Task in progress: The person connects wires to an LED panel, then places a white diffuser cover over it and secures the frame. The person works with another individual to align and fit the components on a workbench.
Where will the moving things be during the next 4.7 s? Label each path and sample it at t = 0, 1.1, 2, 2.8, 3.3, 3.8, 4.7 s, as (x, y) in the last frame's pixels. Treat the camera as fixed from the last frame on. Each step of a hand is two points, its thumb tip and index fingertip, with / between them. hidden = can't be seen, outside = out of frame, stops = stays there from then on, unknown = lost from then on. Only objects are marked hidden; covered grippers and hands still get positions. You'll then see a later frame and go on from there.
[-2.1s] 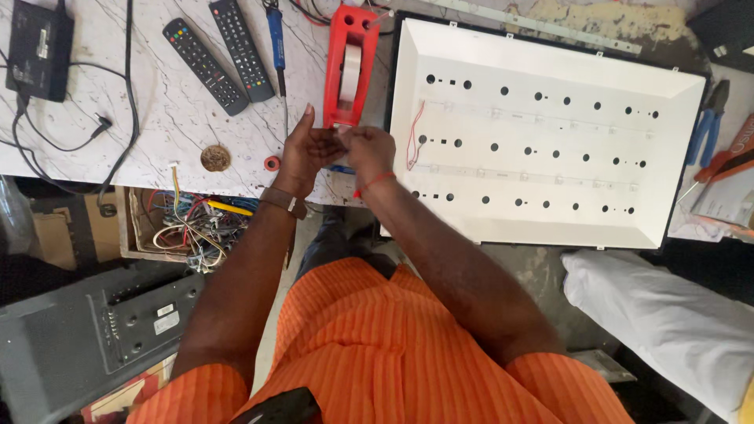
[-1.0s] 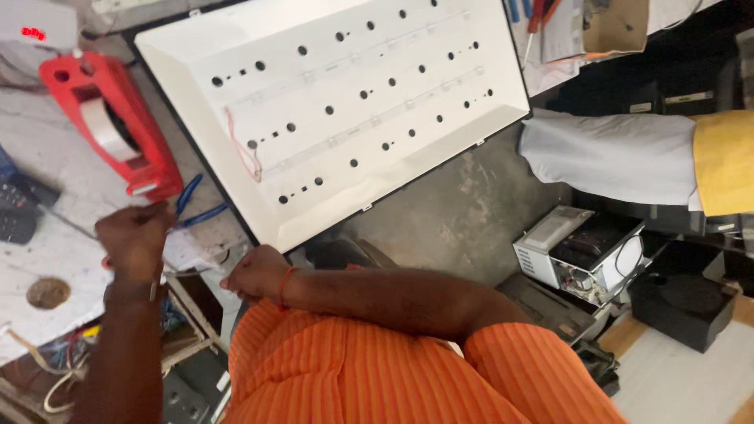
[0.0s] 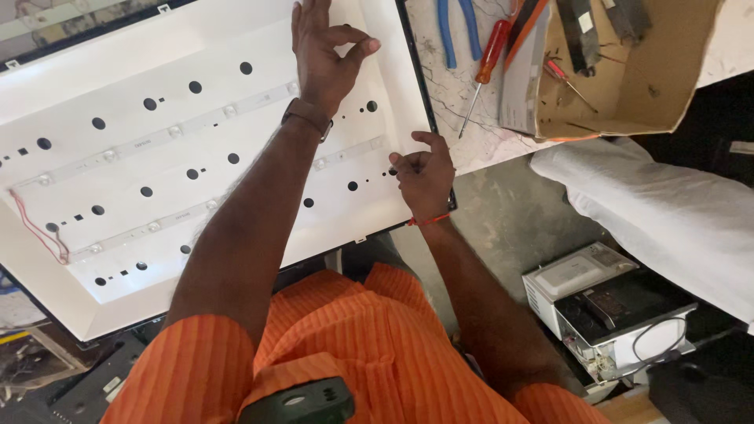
right hand: (393, 154)/(411, 138) (390, 145)/(407, 138) (386, 153)/(393, 129) (348, 157)/(371, 99) (369, 203)/(383, 147) (371, 211)/(384, 155) (422, 179)/(427, 169)

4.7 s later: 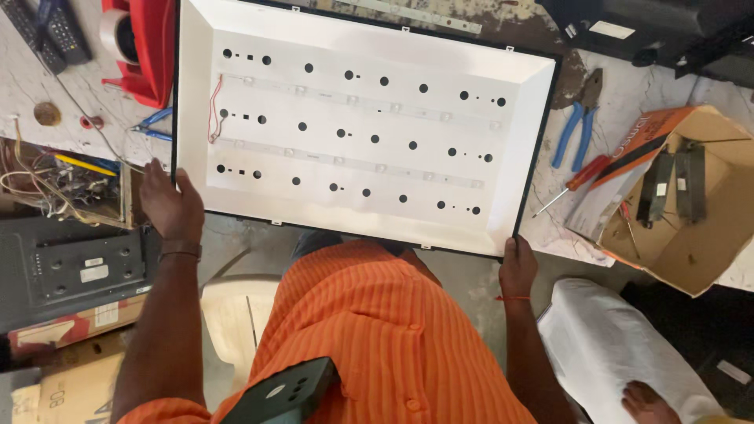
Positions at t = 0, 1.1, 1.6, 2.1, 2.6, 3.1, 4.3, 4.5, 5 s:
white LED backlight panel with black frame: (353, 132) (362, 116) (360, 98) (378, 106) (375, 102) (379, 110) (380, 121) (378, 121) (371, 124)
left hand: (185, 169)/(163, 157) (188, 180)/(191, 171) (185, 168)/(190, 163) (200, 169)/(205, 169) (205, 170)/(219, 176) (208, 179)/(222, 184) (211, 160)/(209, 149) (216, 158)/(217, 154) (187, 164)/(194, 157)
right hand: (512, 238)/(515, 234) (531, 268)/(529, 261) (491, 275)/(486, 265) (464, 269)/(458, 261) (453, 310)/(452, 287) (565, 288)/(575, 248) (560, 240)/(561, 234) (560, 245)/(561, 236) (586, 248)/(590, 242)

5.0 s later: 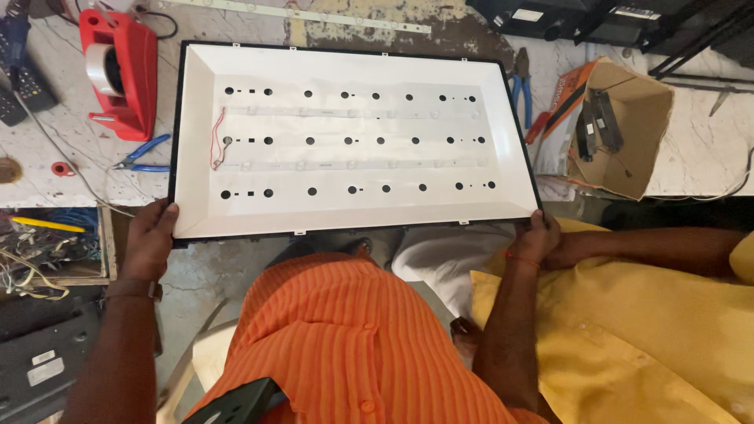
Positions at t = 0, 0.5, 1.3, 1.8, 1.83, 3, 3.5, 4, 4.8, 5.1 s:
white LED backlight panel with black frame: (351, 139) (350, 139) (402, 148) stops
left hand: (174, 207)/(178, 201) (184, 210)/(180, 197) (319, 216)/(311, 128) (250, 208)/(235, 119) (258, 213)/(246, 122) (282, 218)/(275, 117) (274, 240)/(271, 150) (261, 209)/(218, 132) (176, 100)/(235, 136) (171, 166)/(146, 159)
right hand: (536, 209)/(537, 205) (505, 213)/(507, 208) (389, 186)/(386, 101) (455, 208)/(492, 131) (447, 211)/(480, 134) (433, 213)/(457, 129) (424, 238)/(455, 163) (444, 207)/(493, 156) (540, 151)/(496, 144) (512, 199)/(525, 196)

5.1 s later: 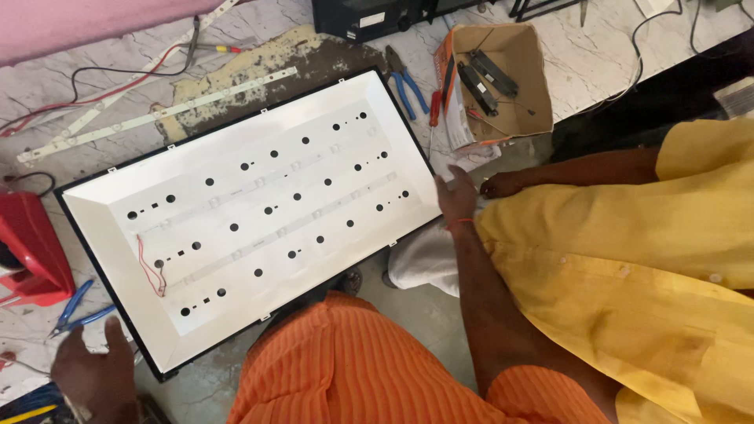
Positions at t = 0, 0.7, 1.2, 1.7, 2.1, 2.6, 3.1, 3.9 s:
left hand: (111, 327)/(87, 333) (152, 370)/(141, 362) (161, 344)/(115, 347) (179, 295)/(99, 241) (234, 276)/(181, 237) (238, 208)/(188, 154) (242, 244)/(217, 221) (273, 272)/(258, 239)
right hand: (432, 182)/(444, 172) (454, 204)/(452, 204) (400, 202)/(424, 176) (353, 175)/(372, 123) (323, 220)/(344, 173) (446, 87)/(480, 46) (378, 165)/(367, 167) (232, 284)/(230, 260)

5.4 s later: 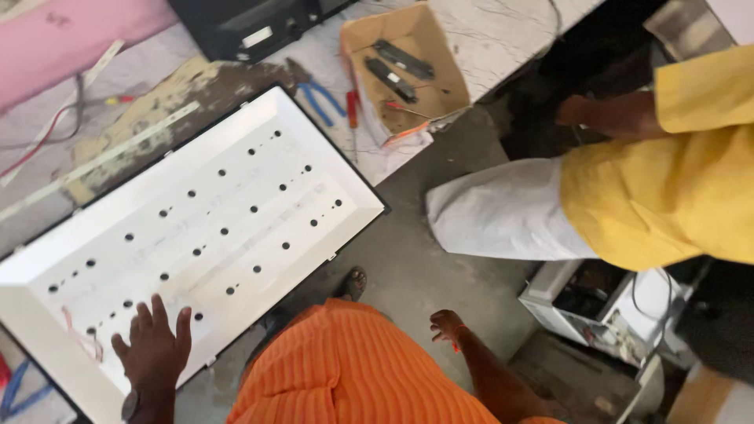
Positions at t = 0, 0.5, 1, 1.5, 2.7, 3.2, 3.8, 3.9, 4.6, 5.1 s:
white LED backlight panel with black frame: (188, 257) (188, 257) (215, 272) (209, 266) (174, 309) (176, 261) stops
white diffuser sheet: (737, 18) (737, 18) (737, 18) (737, 18) (737, 18) (737, 18) (737, 18) (737, 18) (737, 18) (265, 159)
left hand: (190, 315)/(156, 300) outside (236, 392)/(241, 388) (245, 381)/(245, 381) (252, 383)/(251, 386) (290, 412)/(303, 396) (242, 256)/(231, 231) (243, 204)/(207, 180) (267, 245)/(254, 221) (161, 264)/(161, 261)
right hand: (424, 318)/(419, 313) (392, 330)/(390, 321) (357, 257)/(358, 261) (356, 254)/(358, 256) (363, 264)/(364, 268) (384, 292)/(390, 289) (310, 226)/(298, 207) (275, 192)/(279, 157) (472, 219)/(457, 213) (398, 22)/outside

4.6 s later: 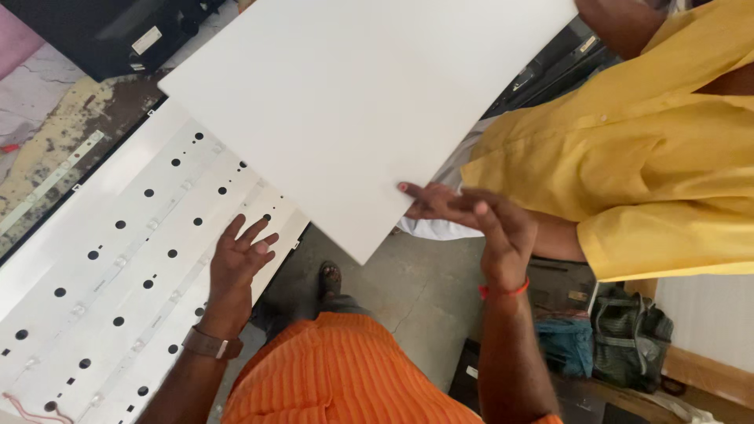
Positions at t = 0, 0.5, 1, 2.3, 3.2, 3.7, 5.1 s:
white diffuser sheet: (371, 88) (239, 154) (187, 214) (175, 235) (192, 236) (203, 230) (204, 230)
left hand: (261, 247)/(244, 220) (152, 277)/(152, 273) (96, 341)/(91, 336) (95, 367)/(86, 359) (114, 374)/(105, 370) (120, 371)/(110, 364) (126, 366)/(109, 370)
right hand: (480, 208)/(462, 200) outside (318, 38)/(332, 31) (355, 66)/(350, 63) (328, 107)/(326, 101) (335, 104)/(331, 98) (337, 107)/(334, 101)

